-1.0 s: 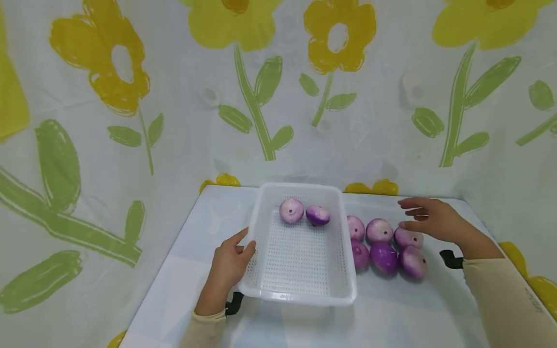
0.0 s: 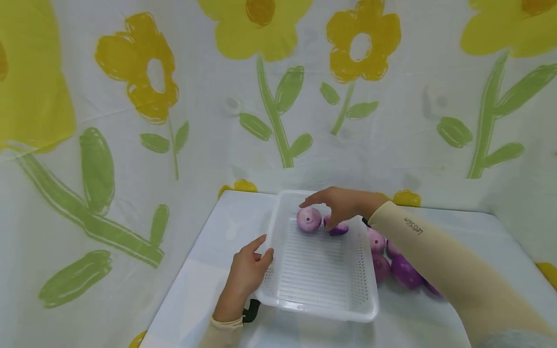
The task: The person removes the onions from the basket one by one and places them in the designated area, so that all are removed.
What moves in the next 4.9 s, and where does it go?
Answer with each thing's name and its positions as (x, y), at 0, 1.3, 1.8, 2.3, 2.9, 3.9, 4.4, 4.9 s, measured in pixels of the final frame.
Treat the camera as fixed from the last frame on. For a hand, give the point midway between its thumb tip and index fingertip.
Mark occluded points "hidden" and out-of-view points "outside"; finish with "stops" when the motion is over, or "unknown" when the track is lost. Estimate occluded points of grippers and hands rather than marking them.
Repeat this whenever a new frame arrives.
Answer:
pale purple onion: (308, 219) (304, 225) (303, 224) (300, 216) (314, 234) (367, 275) (402, 279) (399, 288)
right hand: (315, 218) (304, 226) (302, 226) (297, 219) (311, 238) (368, 281) (403, 285) (401, 293)

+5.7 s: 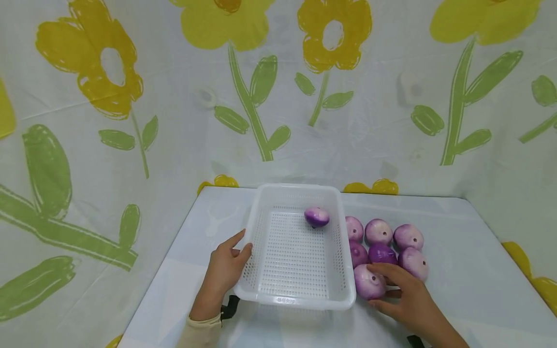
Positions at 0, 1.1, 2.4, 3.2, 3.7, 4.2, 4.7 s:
right hand: (368, 287) (368, 290) (366, 291) (373, 288) (379, 275) (352, 231) (320, 211)

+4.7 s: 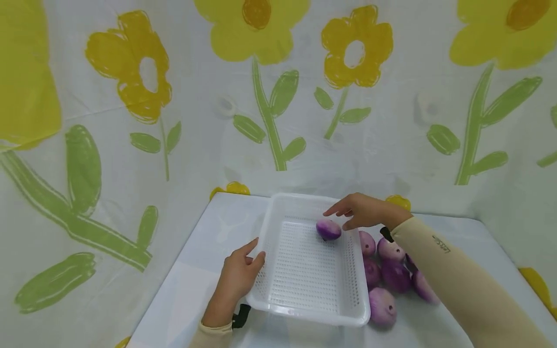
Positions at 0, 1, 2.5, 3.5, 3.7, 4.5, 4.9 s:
purple and white onion: (328, 229) (325, 232) (349, 231) (414, 290) (420, 294) (422, 300) (418, 306)
right hand: (333, 224) (321, 231) (342, 232) (412, 290) (417, 293) (420, 300) (414, 307)

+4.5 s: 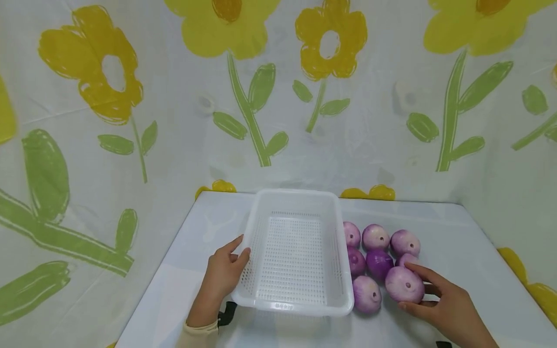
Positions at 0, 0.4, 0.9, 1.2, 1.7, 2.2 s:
purple and white onion: (404, 286) (400, 292) (397, 294) stops
right hand: (402, 286) (397, 293) stops

